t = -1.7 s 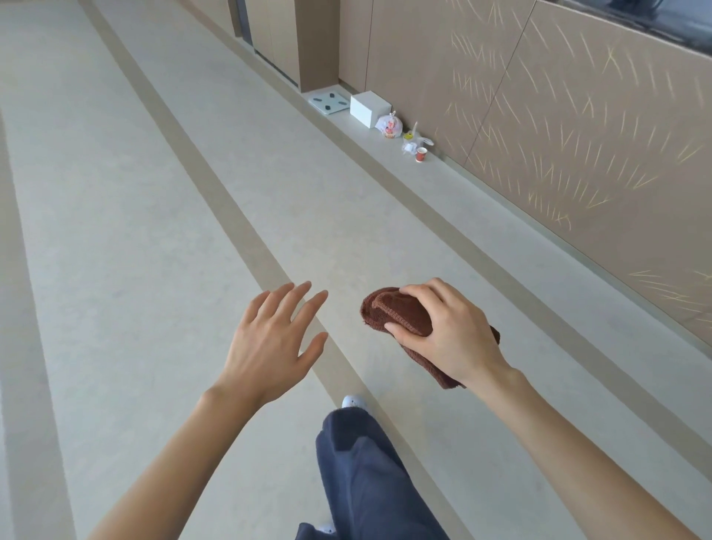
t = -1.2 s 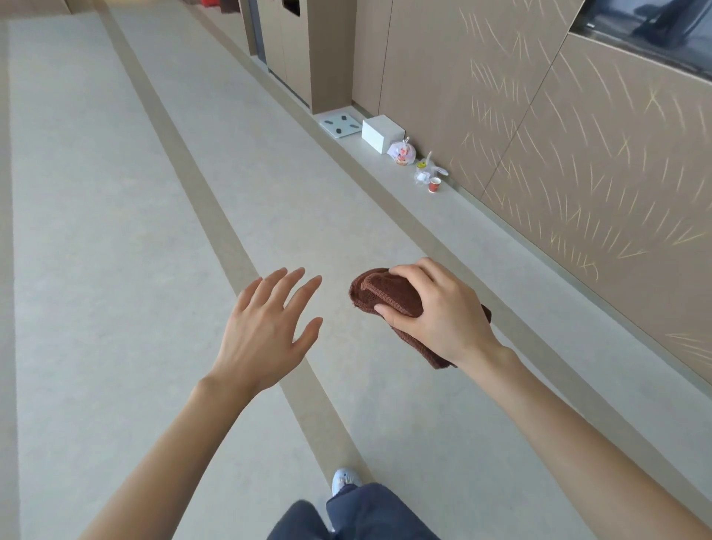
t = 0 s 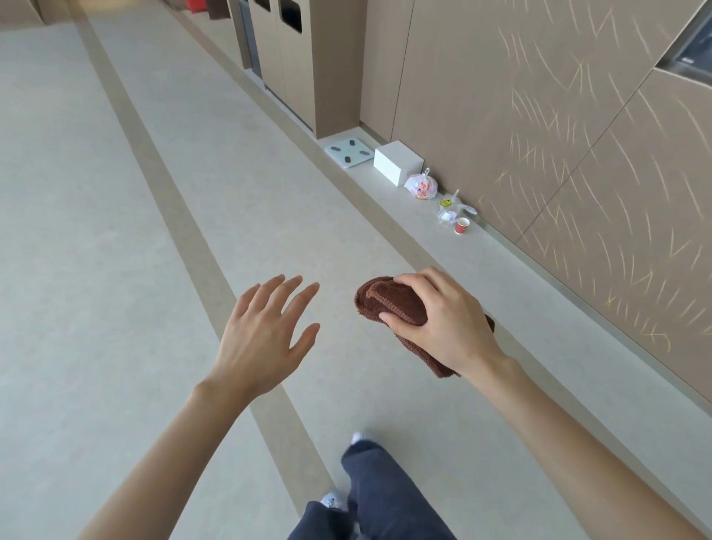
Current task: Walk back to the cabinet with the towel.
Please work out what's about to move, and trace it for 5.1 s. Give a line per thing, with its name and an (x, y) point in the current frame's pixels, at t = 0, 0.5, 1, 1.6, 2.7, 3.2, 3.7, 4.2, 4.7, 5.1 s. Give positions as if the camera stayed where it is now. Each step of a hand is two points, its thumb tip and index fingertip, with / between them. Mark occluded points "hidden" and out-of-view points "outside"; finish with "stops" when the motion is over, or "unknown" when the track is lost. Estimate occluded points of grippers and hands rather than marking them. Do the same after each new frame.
brown towel: (405, 307) (391, 172) (369, 120) (302, 52) (265, 2) outside outside outside outside outside
left hand: (314, 323)/(310, 292) (327, 180)/(320, 168) (319, 129)/(313, 124) (260, 59)/(260, 59) (234, 5)/(234, 8) outside outside outside outside outside
right hand: (384, 314)/(398, 283) (376, 176)/(384, 157) (357, 124)/(363, 109) (292, 55)/(299, 43) (257, 3)/outside outside outside outside outside outside

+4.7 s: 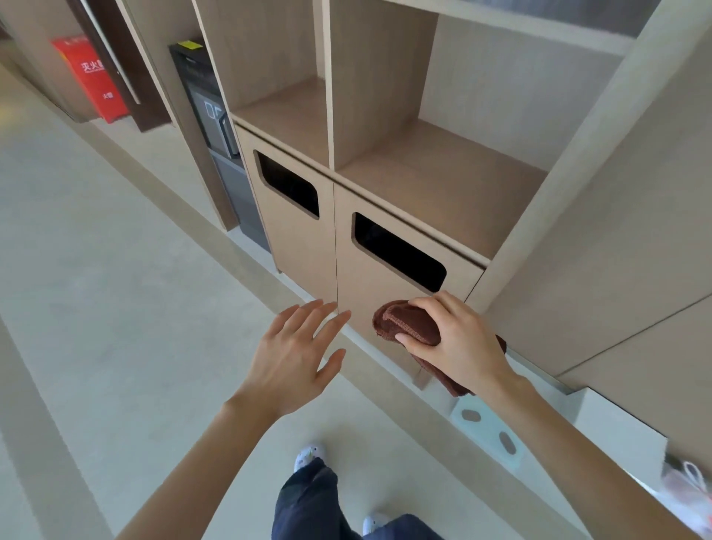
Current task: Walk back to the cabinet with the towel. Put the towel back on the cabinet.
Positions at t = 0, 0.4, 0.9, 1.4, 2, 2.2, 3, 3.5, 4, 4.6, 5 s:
brown towel: (419, 328) (384, 254) (413, 205) (432, 207) (443, 215) (444, 216) (438, 192) (434, 194) (446, 188) (443, 198) (445, 199)
left hand: (340, 346)/(341, 318) (310, 253)/(320, 236) (357, 208)/(365, 200) (389, 210)/(400, 197) (415, 203)/(431, 199) (432, 200)/(439, 198) (425, 191)/(437, 176) (422, 190)/(433, 182) (412, 196)/(423, 187) (423, 200)/(446, 179) (420, 196)/(443, 190)
right hand: (401, 335)/(413, 306) (368, 257)/(384, 236) (401, 207)/(415, 192) (416, 217)/(432, 200) (455, 218)/(465, 208) (453, 219)/(460, 208) (459, 206)/(456, 186) (450, 200)/(453, 181) (457, 213)/(462, 201) (449, 212)/(464, 191) (455, 214)/(455, 197)

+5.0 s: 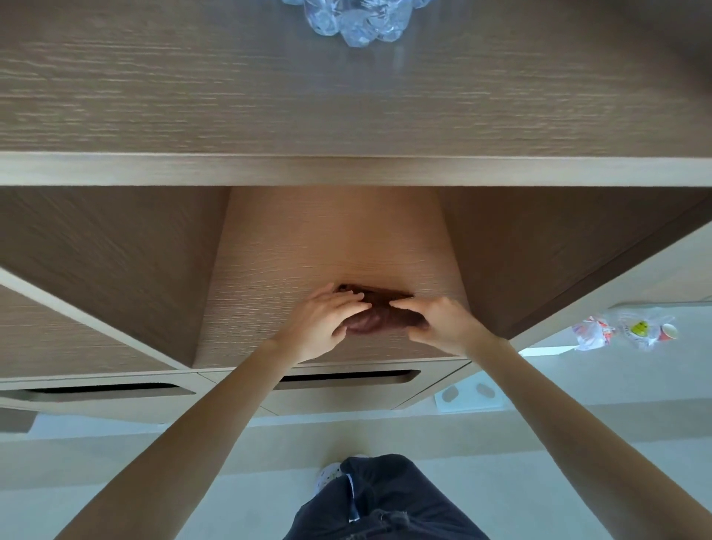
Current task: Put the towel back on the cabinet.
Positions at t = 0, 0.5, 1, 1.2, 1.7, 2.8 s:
brown towel: (380, 311) (382, 302) (382, 308) (383, 309) (400, 286) (405, 191)
left hand: (345, 322)/(369, 300) (360, 319)/(372, 287) (342, 336)/(368, 324) (347, 339)/(364, 316) (363, 327)/(375, 295) (380, 221)/(379, 195)
right hand: (409, 327)/(389, 298) (407, 321)/(398, 295) (428, 334)/(416, 326) (415, 336)/(401, 312) (427, 325)/(420, 298) (423, 221)/(422, 192)

